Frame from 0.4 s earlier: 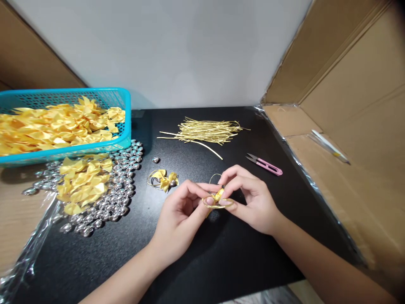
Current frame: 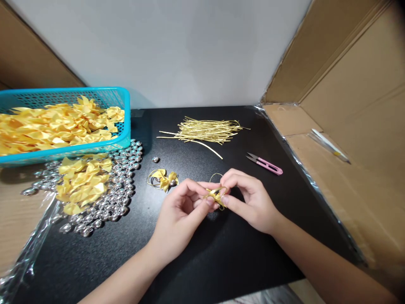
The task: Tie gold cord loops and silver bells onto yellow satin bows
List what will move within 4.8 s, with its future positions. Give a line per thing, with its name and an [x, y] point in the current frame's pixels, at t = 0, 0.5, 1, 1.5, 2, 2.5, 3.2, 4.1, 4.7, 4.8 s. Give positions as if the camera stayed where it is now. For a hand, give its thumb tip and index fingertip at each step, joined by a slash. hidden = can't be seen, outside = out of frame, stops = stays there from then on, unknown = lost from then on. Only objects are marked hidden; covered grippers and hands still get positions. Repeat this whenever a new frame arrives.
needle with gold thread: [216, 201] [231, 201] [221, 197] [215, 201] [217, 200] [216, 202] [221, 198] [227, 180] [229, 180] [231, 182]
left hand: [217, 199]/[210, 203] [214, 195]/[207, 193] [205, 197]/[208, 195] [205, 198]/[208, 196] [209, 199]/[206, 195] [208, 197]/[206, 195] [211, 199]/[205, 195] [215, 205]/[209, 197] [213, 199]/[204, 193] [212, 197]/[203, 190]
right hand: [221, 197]/[224, 201] [220, 197]/[224, 197] [216, 197]/[219, 197] [218, 203]/[219, 210] [222, 202]/[222, 208] [223, 204]/[222, 212] [226, 199]/[228, 207] [220, 196]/[222, 201] stops

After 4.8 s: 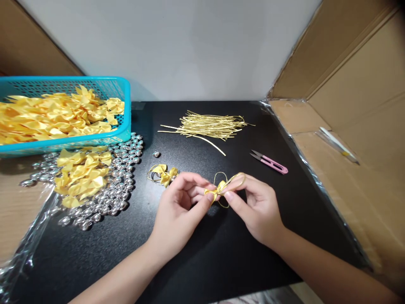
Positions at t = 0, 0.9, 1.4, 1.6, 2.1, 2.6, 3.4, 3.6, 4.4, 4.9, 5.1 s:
yellow satin bow with cord loop: [216, 192] [217, 191] [214, 191] [215, 190] [212, 190] [217, 198] [204, 181] [201, 178] [196, 180] [204, 185] [204, 183]
needle with gold thread: [235, 180] [235, 179] [228, 179] [222, 177] [213, 176] [221, 172] [217, 176] [219, 173] [223, 203] [225, 215] [220, 212]
left hand: [215, 195]/[205, 187] [215, 196]/[207, 191] [214, 195]/[206, 189] [215, 195]/[206, 188] [215, 196]/[206, 190] [212, 193]/[208, 198] [200, 180]/[190, 182] [197, 176]/[188, 178] [195, 176]/[189, 176] [204, 184]/[198, 183] [202, 181]/[198, 182]
right hand: [226, 191]/[224, 199] [227, 188]/[226, 198] [223, 197]/[223, 199] [225, 195]/[223, 196] [224, 196]/[218, 195] [223, 190]/[224, 197] [233, 183]/[235, 181] [235, 184]/[237, 187] [245, 184]/[246, 174] [206, 200]/[223, 180] [203, 196]/[222, 180]

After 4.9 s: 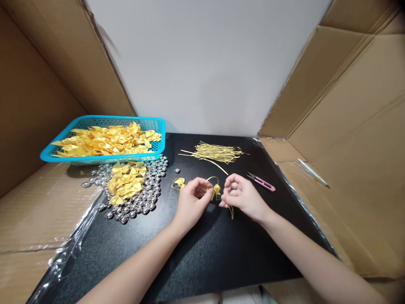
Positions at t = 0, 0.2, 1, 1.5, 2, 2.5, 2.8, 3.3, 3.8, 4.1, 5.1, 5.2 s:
needle with gold thread: [231, 211] [226, 211] [226, 209] [230, 206] [231, 198] [231, 204] [229, 203] [228, 209] [227, 209] [226, 209] [227, 215] [226, 215]
left hand: [216, 190]/[211, 190] [214, 188]/[211, 189] [218, 196]/[214, 188] [215, 190]/[212, 186] [213, 188]/[214, 187] [219, 194]/[222, 192] [218, 193]/[218, 190] [220, 195]/[213, 183] [218, 191]/[210, 183] [218, 191]/[210, 184] [222, 191]/[213, 188] [223, 192]/[214, 188]
right hand: [218, 199]/[228, 188] [216, 197]/[228, 189] [220, 198]/[229, 186] [225, 196]/[230, 186] [239, 185]/[241, 176] [225, 193]/[230, 184] [226, 191]/[233, 186] [221, 197]/[229, 196] [222, 196]/[229, 198] [223, 197]/[230, 200] [218, 200]/[229, 197] [219, 200]/[230, 196]

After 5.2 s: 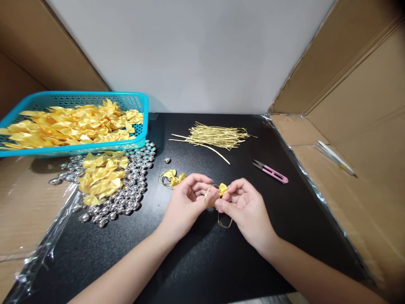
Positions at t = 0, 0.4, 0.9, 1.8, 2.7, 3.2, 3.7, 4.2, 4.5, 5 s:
yellow satin bow with cord loop: [221, 192] [219, 192] [220, 199] [220, 192] [219, 194] [211, 194] [187, 172] [191, 176] [205, 186] [210, 190]
needle with gold thread: [225, 222] [223, 223] [225, 222] [207, 192] [217, 188] [211, 209] [207, 190] [199, 185] [209, 192] [215, 194]
left hand: [220, 192]/[210, 185] [219, 192]/[207, 186] [222, 200]/[212, 189] [218, 191]/[210, 182] [218, 191]/[208, 180] [213, 187]/[200, 178] [188, 168]/[172, 163] [192, 171]/[176, 166] [205, 178]/[189, 174] [209, 182]/[193, 176]
right hand: [215, 203]/[230, 195] [213, 208]/[234, 198] [213, 210]/[238, 198] [218, 196]/[221, 214] [218, 199]/[223, 216] [214, 205]/[222, 221] [239, 201]/[239, 213] [231, 186]/[235, 181] [205, 206]/[207, 199] [212, 201]/[219, 201]

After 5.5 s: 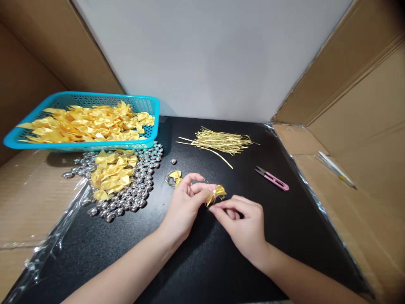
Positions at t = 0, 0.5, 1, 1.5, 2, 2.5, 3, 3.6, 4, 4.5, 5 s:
yellow satin bow with cord loop: [216, 193] [225, 211] [227, 210] [225, 208] [226, 209] [209, 181] [212, 190] [211, 186] [219, 189] [227, 194] [241, 215]
needle with gold thread: [214, 201] [229, 223] [226, 211] [224, 200] [224, 199] [237, 182] [252, 191] [249, 234] [210, 230] [220, 222] [234, 207]
left hand: [216, 187]/[201, 181] [233, 206]/[215, 189] [230, 200]/[218, 189] [227, 200]/[217, 189] [229, 200]/[219, 195] [211, 182]/[205, 171] [214, 191]/[216, 183] [211, 190]/[214, 178] [221, 193]/[220, 179] [226, 197]/[220, 176] [238, 212]/[237, 204]
right hand: [214, 206]/[219, 212] [223, 200]/[220, 199] [225, 193]/[228, 199] [227, 190]/[228, 197] [226, 191]/[228, 195] [267, 169]/[264, 172] [342, 152]/[338, 154] [346, 215]/[377, 229] [200, 251]/[198, 222] [221, 207]/[222, 211] [240, 213]/[243, 213]

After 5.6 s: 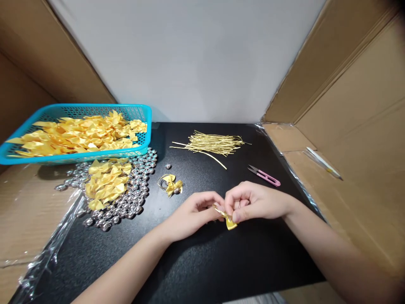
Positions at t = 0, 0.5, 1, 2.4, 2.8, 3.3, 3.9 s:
yellow satin bow with cord loop: [230, 220] [225, 206] [201, 178] [209, 182] [212, 185] [215, 188] [215, 188]
needle with gold thread: [221, 212] [231, 219] [263, 198] [213, 212] [213, 206] [212, 205] [219, 205]
left hand: [228, 212]/[227, 214] [221, 204]/[213, 204] [198, 177]/[194, 176] [207, 184]/[202, 187] [209, 189]/[205, 191] [211, 190]/[204, 193] [209, 192]/[204, 193]
right hand: [230, 223]/[231, 222] [231, 193]/[225, 191] [352, 181]/[354, 200] [222, 198]/[221, 203] [225, 197]/[224, 200] [223, 200]/[226, 203] [232, 199]/[233, 203]

